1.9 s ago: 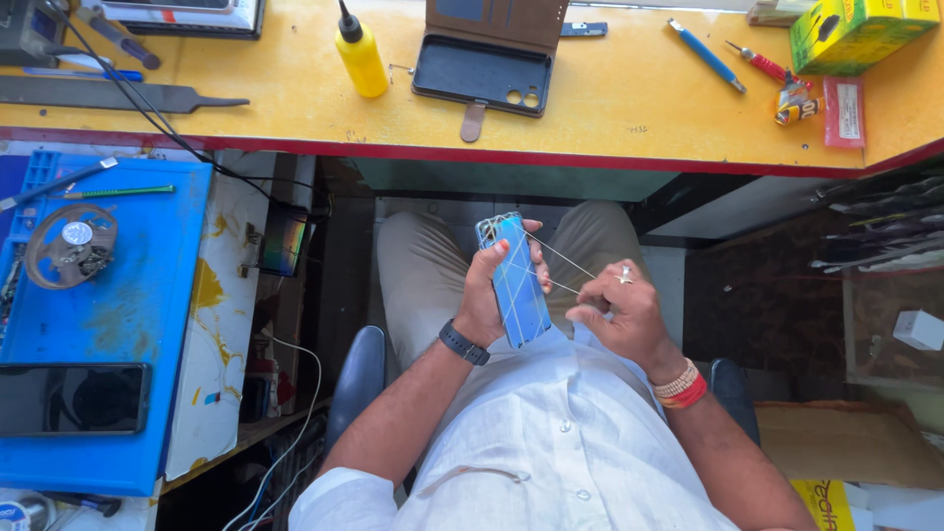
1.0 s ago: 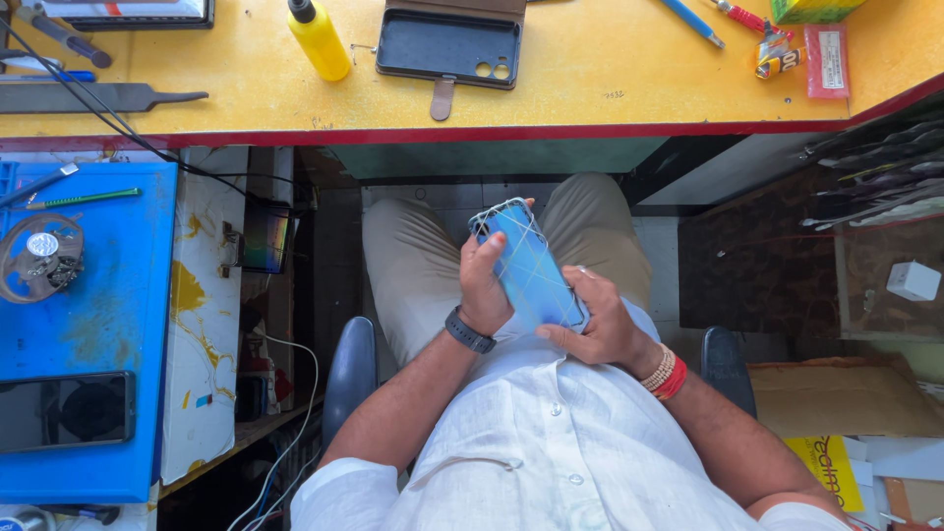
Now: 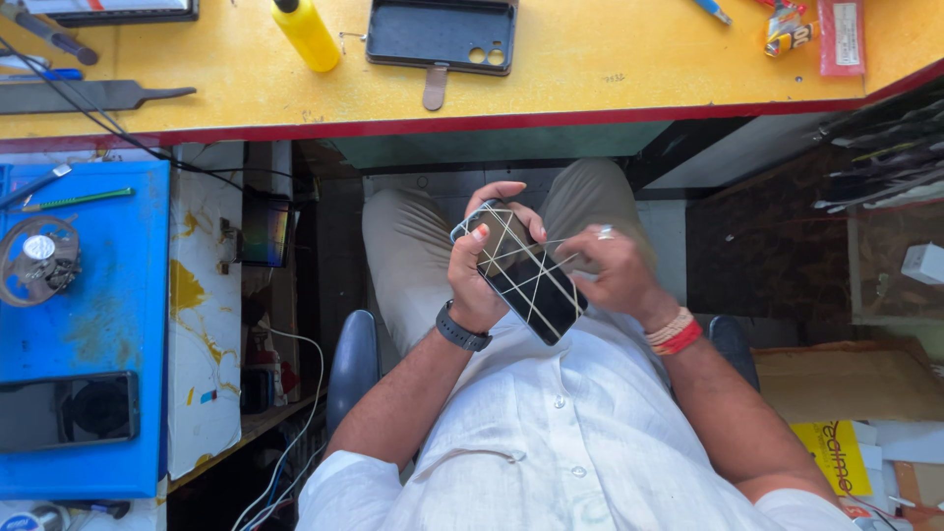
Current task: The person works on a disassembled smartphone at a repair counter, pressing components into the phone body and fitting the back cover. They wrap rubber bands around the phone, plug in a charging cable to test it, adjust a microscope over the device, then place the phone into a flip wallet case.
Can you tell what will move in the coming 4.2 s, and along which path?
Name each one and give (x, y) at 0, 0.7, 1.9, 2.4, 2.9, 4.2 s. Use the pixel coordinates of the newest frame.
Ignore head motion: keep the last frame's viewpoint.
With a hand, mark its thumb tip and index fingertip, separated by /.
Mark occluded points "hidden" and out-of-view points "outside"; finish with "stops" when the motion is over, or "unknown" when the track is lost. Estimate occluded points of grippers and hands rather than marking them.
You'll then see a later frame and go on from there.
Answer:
blue smartphone: (524, 276) (536, 195) (572, 247) (566, 236) (557, 231) (534, 244)
pale rubber band: (543, 261) (544, 222) (599, 258) hidden hidden hidden
left hand: (482, 226)/(513, 183) (505, 196)/(487, 125) (581, 284)/(569, 212) (573, 268)/(556, 189) (521, 221)/(492, 144) (537, 221)/(529, 201)
right hand: (564, 280)/(566, 252) (595, 226)/(584, 212) (646, 249)/(656, 243) (593, 288)/(603, 257) (614, 235)/(605, 220) (556, 267)/(567, 235)

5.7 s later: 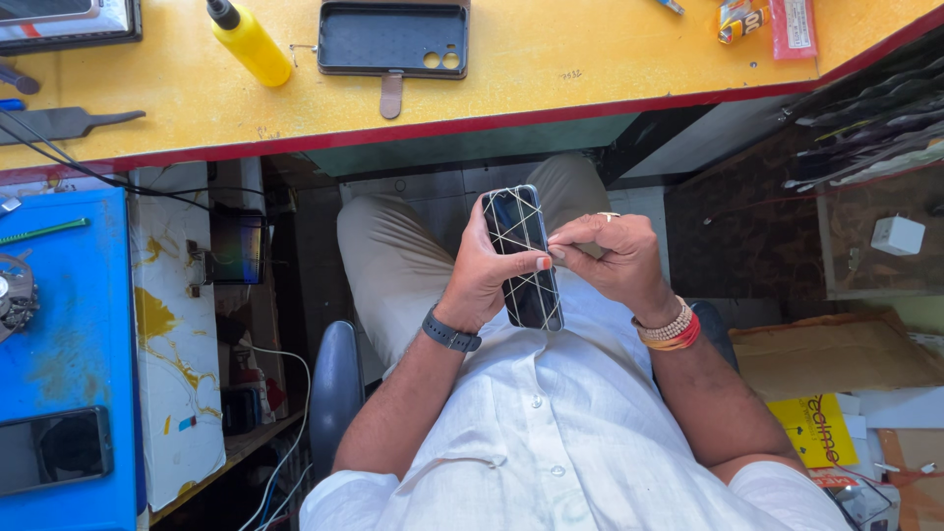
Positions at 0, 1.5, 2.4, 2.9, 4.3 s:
blue smartphone: (522, 255) (522, 244) (592, 218) (633, 215) (611, 163)
left hand: (547, 261)/(519, 197) (512, 216)/(503, 188) (588, 193)/(629, 177) (580, 182)/(697, 189) (550, 124)/(662, 96)
right hand: (554, 247)/(557, 242) (548, 259)/(554, 232) (702, 222)/(715, 225) (752, 203)/(757, 177) (728, 215)/(730, 198)

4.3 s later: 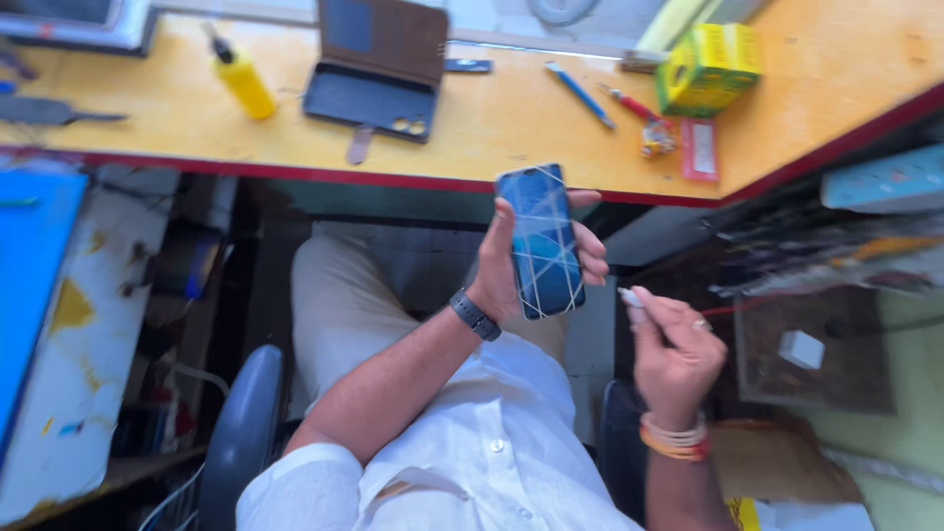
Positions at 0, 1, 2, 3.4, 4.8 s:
blue smartphone: (541, 240) (549, 248) (547, 254) (535, 240) (628, 265)
brown flip wallet case: (376, 74) (376, 74) (376, 74) (376, 74) (397, 63)
red charging cable: (711, 311) (784, 297) (785, 299) (720, 323) (737, 330)
left hand: (491, 198)/(590, 193) (491, 202)/(579, 202) (490, 206)/(574, 206) (494, 220)/(565, 194) (331, 11)/outside
right hand: (637, 304)/(638, 288) (599, 306)/(619, 285) (597, 304)/(619, 282) (575, 317)/(616, 274) (638, 317)/(623, 260)

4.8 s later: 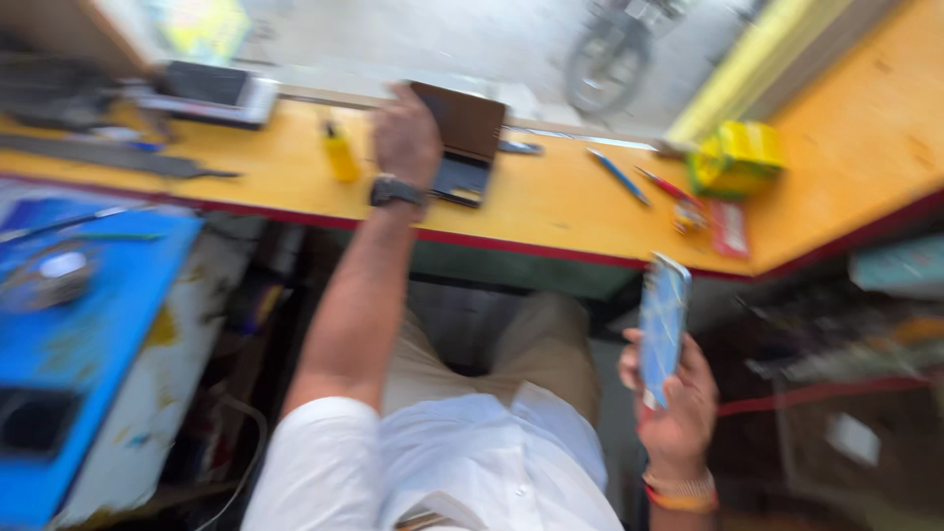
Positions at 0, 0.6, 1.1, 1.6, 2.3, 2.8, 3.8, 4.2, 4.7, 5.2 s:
blue smartphone: (664, 330) (704, 342) (629, 323) (631, 301) (576, 314) (566, 339) (551, 347) (548, 344) (546, 352) (543, 352)
brown flip wallet case: (459, 145) (451, 131) (574, 267) (575, 286) (536, 327) (540, 367) (531, 382) (525, 382) (524, 389) (524, 390)
red charging cable: (774, 401) (863, 400) (840, 431) (839, 426) (802, 401) (789, 411) (766, 394) (797, 384) (794, 388) (778, 386)
left hand: (413, 105)/(386, 62) (417, 108)/(406, 104) (539, 284)/(531, 263) (544, 329)/(549, 307) (435, 294)/(526, 285) (468, 331)/(533, 311) (503, 325)/(529, 303) (487, 316)/(515, 301) (490, 345)/(518, 303) (488, 353)/(513, 301)
right hand: (674, 380)/(658, 326) (737, 395)/(682, 346) (599, 361)/(664, 322) (596, 340)/(673, 305) (576, 366)/(620, 297) (579, 392)/(597, 314) (560, 398)/(582, 335) (603, 389)/(617, 367) (606, 395)/(614, 382) (605, 392)/(614, 382)

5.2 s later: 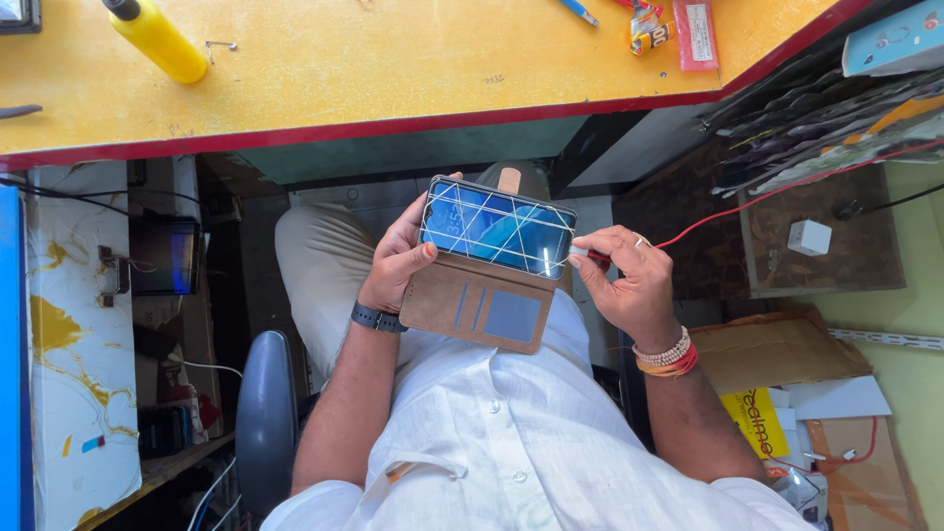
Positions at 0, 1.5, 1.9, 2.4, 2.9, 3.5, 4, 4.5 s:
blue smartphone: (497, 229) (528, 231) (521, 227) (520, 226) (512, 207) (520, 173) (532, 182) (539, 179)
brown flip wallet case: (487, 273) (517, 274) (512, 269) (510, 267) (494, 252) (492, 214) (502, 222) (513, 218)
red charging cable: (752, 202) (752, 226) (737, 230) (751, 243) (760, 225) (811, 196) (801, 204) (785, 207)
left hand: (435, 248)/(451, 179) (473, 241)/(483, 196) (472, 232)/(484, 209) (472, 238)/(478, 198) (399, 192)/(474, 143) (408, 159)/(495, 100) (430, 158)/(501, 105) (452, 140)/(525, 101)
right hand: (571, 255)/(579, 242) (599, 226)/(586, 223) (559, 280)/(568, 216) (560, 268)/(557, 258) (562, 251)/(555, 251) (609, 230)/(616, 210) (606, 236)/(616, 226) (593, 241)/(613, 219)

